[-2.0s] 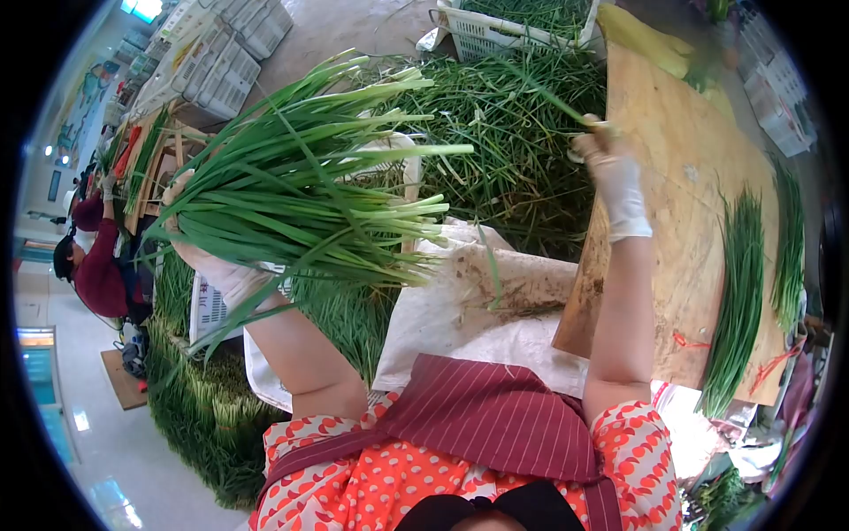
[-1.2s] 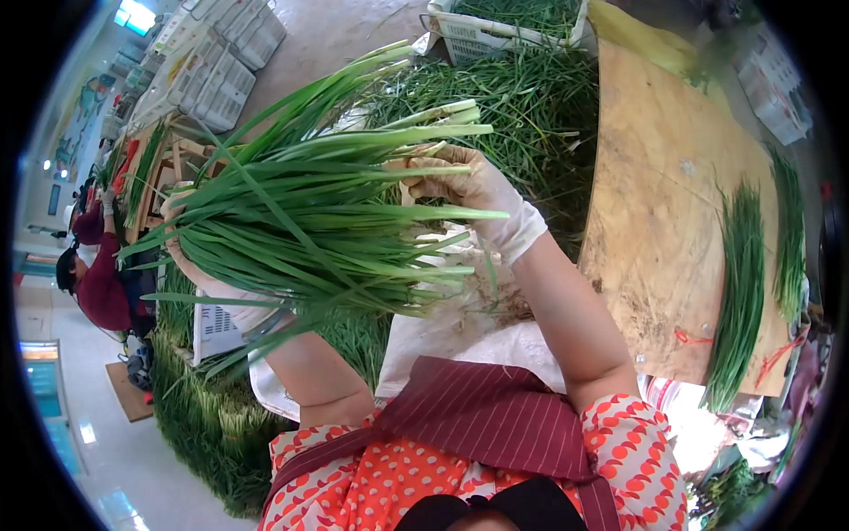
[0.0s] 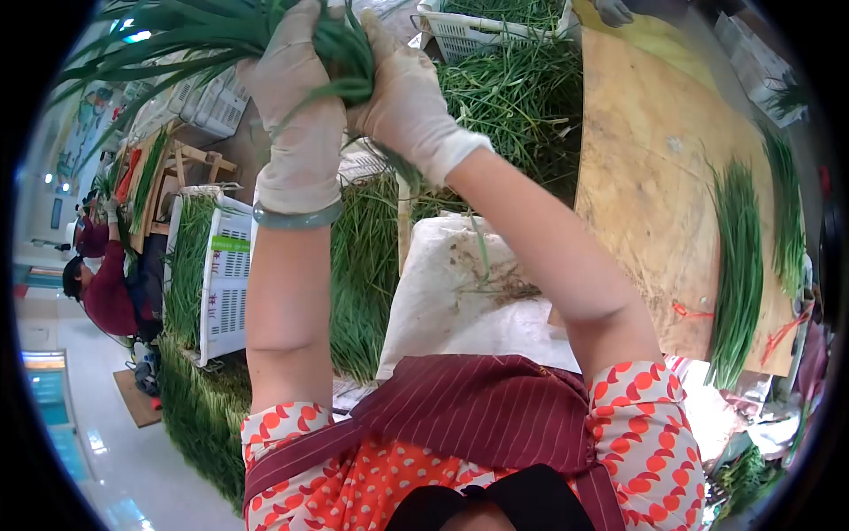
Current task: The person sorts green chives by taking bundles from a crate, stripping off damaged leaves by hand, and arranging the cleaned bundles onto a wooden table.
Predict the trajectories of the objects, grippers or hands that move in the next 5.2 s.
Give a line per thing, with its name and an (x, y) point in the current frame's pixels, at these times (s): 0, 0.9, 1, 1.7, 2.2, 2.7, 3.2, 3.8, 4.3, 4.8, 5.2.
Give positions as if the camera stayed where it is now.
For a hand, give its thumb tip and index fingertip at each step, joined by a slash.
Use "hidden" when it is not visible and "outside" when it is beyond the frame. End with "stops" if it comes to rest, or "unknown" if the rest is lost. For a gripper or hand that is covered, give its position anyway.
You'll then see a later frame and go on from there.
large bunch of green chives: (285, 40) (334, 136) (331, 139) (332, 193) (334, 201) (332, 210) (332, 212) (330, 217) (308, 215) stops
left hand: (280, 14)/(292, 6) (237, 119)/(245, 115) (230, 136)/(243, 130) (232, 199)/(245, 189) (229, 209)/(240, 190) (230, 222)/(241, 204) (228, 227)/(241, 209) (226, 232)/(235, 214) (214, 243)/(219, 228) (211, 240)/(216, 226) (208, 239)/(214, 224)
right hand: (331, 113)/(368, 26) (505, 252)/(471, 205) (478, 263)/(452, 242) (431, 129)/(411, 82) (439, 89)/(418, 94) (443, 128)/(452, 120) (422, 130)/(415, 129) (439, 127)/(445, 128) (541, 59)/(544, 61) (366, 115)/(369, 112) (414, 72)/(406, 79)

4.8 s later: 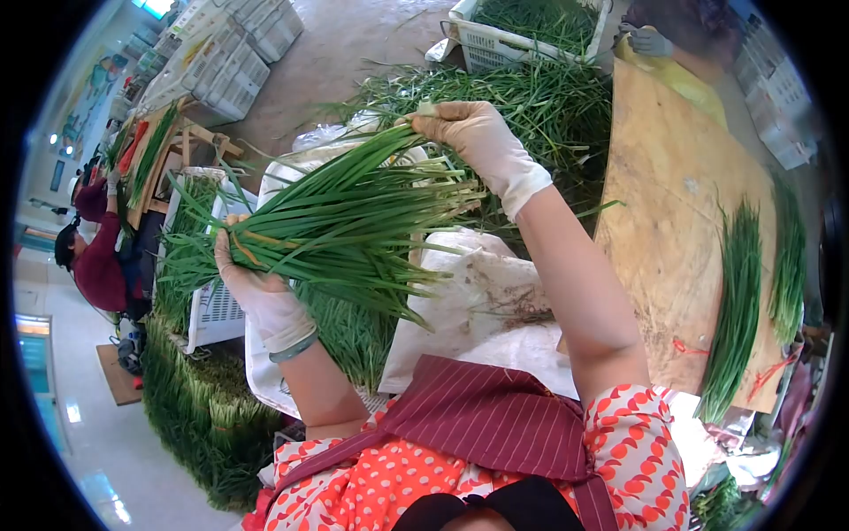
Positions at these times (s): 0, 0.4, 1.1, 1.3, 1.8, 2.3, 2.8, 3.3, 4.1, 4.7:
large bunch of green chives: (332, 226) (329, 224) (327, 228) (328, 227) (355, 220) (353, 231) (340, 231) (354, 227) (350, 230) (346, 229)
right hand: (410, 124)/(411, 121) (470, 88)/(458, 93) (413, 131)/(412, 135) (441, 108)/(430, 115) (523, 112)/(501, 99) (547, 120)/(530, 108) (462, 190)/(451, 167) (414, 214)/(432, 217) (491, 163)/(492, 123) (481, 116)/(467, 131)

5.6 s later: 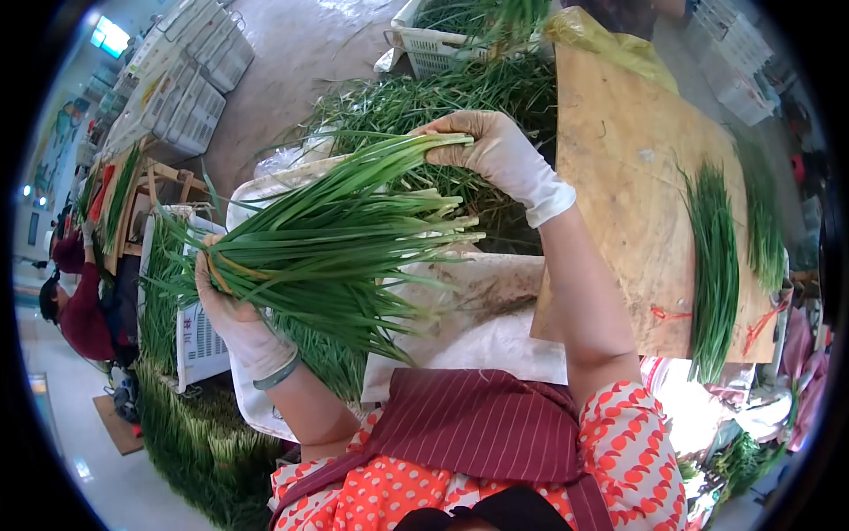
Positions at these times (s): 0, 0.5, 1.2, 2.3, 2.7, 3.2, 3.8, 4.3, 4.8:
large bunch of green chives: (318, 246) (323, 246) (319, 247) (294, 245) (295, 236) stops
left hand: (201, 258)/(206, 243) (208, 258)/(216, 241) (207, 263)/(214, 246) (189, 281)/(192, 258) (192, 268)/(197, 246) (192, 270)/(199, 251) (193, 269)/(197, 248) (195, 269)/(200, 247) (188, 267)/(193, 247)
right hand: (427, 157)/(422, 137) (501, 95)/(495, 90) (418, 143)/(413, 143) (532, 123)/(533, 117) (387, 206)/(379, 212) (529, 142)/(516, 140) (421, 156)/(410, 148) (403, 217)/(394, 196) (406, 197)/(397, 198)

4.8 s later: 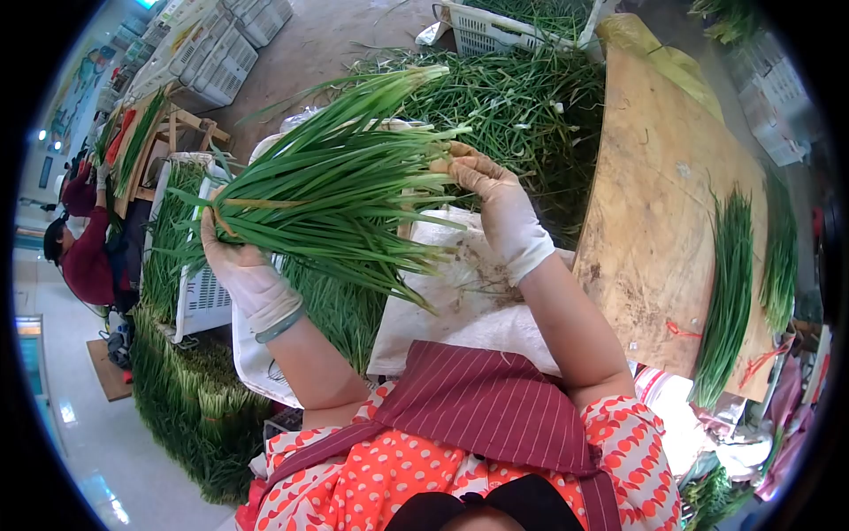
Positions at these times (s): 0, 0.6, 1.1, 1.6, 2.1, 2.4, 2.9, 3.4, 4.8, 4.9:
left hand: (204, 212)/(212, 191) (207, 216)/(217, 195) (199, 214)/(208, 195) (203, 215)/(209, 197) (196, 225)/(204, 204) (212, 219)/(210, 202) (208, 229)/(211, 206) (206, 222)/(215, 203) stops
right hand: (454, 166)/(444, 166) (480, 164)/(476, 150) (450, 172)/(435, 171) (457, 139)/(452, 138) (578, 105)/(581, 98) (424, 160)/(427, 138) (477, 153)/(475, 130) (604, 105)/(599, 100) (514, 150)/(515, 140) (461, 183)/(459, 176)

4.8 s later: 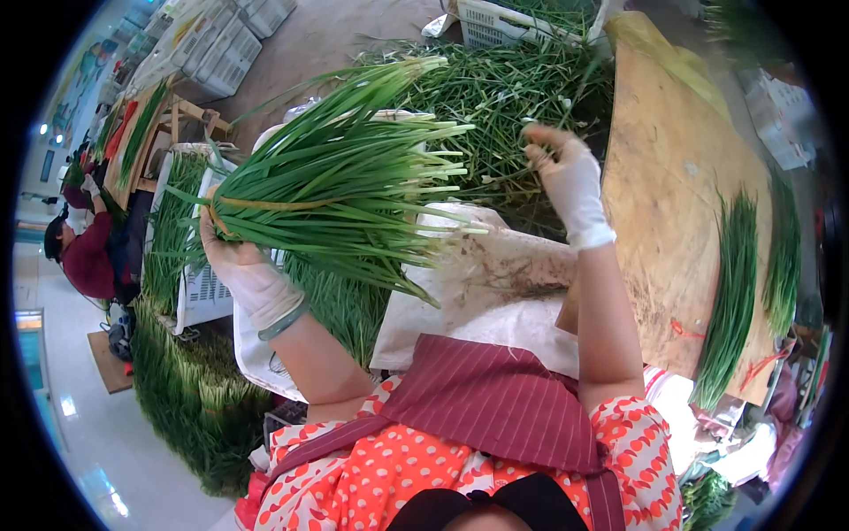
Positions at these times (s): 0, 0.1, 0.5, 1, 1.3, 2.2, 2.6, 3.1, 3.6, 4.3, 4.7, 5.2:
large bunch of green chives: (318, 186) (320, 179) (318, 190) (309, 186) (303, 167) (310, 65) (644, 66) (729, 226) (629, 204) (655, 193) (661, 197) (692, 203)
left hand: (204, 211)/(212, 190) (206, 209)/(211, 187) (207, 206)/(217, 182) (198, 212)/(205, 188) (192, 198)/(198, 176) (215, 79)/(186, 73) outside (666, 101)/(667, 81) (580, 99)/(587, 104) (620, 100)/(622, 105) (661, 111)/(657, 96) (704, 144)/(677, 113)
right hand: (525, 143)/(525, 133) (471, 175)/(469, 168) (369, 194)/(369, 185) (570, 129)/(579, 117) (449, 252)/(441, 235) (446, 200)/(438, 164) (466, 133)/(469, 107) (706, 298)/(712, 274) (732, 260)/(729, 245) (638, 80)/(634, 65) (686, 240)/(698, 198) (684, 236)/(711, 213)

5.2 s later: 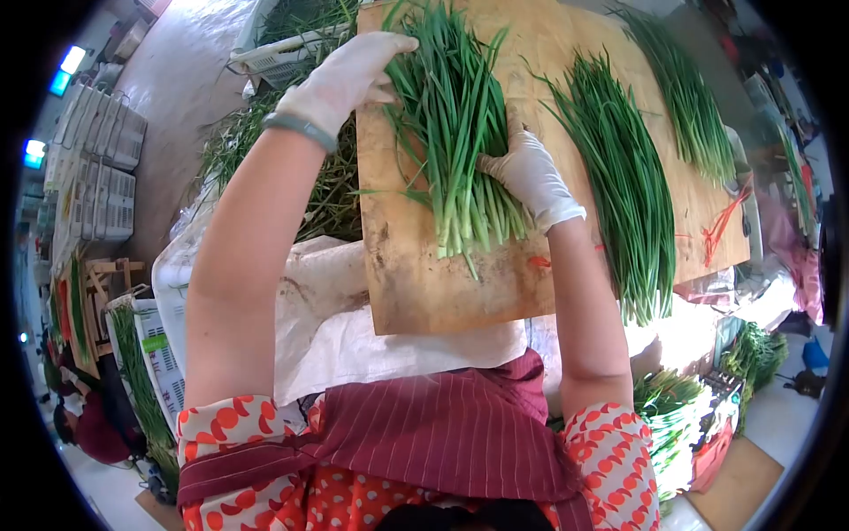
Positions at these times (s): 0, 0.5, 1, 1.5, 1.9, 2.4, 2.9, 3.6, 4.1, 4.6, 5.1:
large bunch of green chives: (451, 119) (427, 141) (418, 148) (418, 147) (415, 149) (430, 147) (430, 146) (423, 141) stops
left hand: (415, 49)/(389, 40) (423, 155)/(428, 153) (404, 179)/(350, 155) (363, 191)/(363, 186) (405, 181)/(359, 159) (373, 189)/(363, 171) (411, 188)/(325, 149) (381, 198)/(344, 170) (380, 200)/(368, 174) stops
right hand: (480, 158)/(511, 106) (439, 164)/(454, 137) (450, 203)/(476, 138) (468, 216)/(465, 198) (459, 230)/(455, 221) (590, 144)/(580, 128) (554, 69)/(547, 45) (448, 203)/(464, 203) (443, 123)/(464, 126) (453, 162)/(477, 150) (455, 207)/(472, 200)

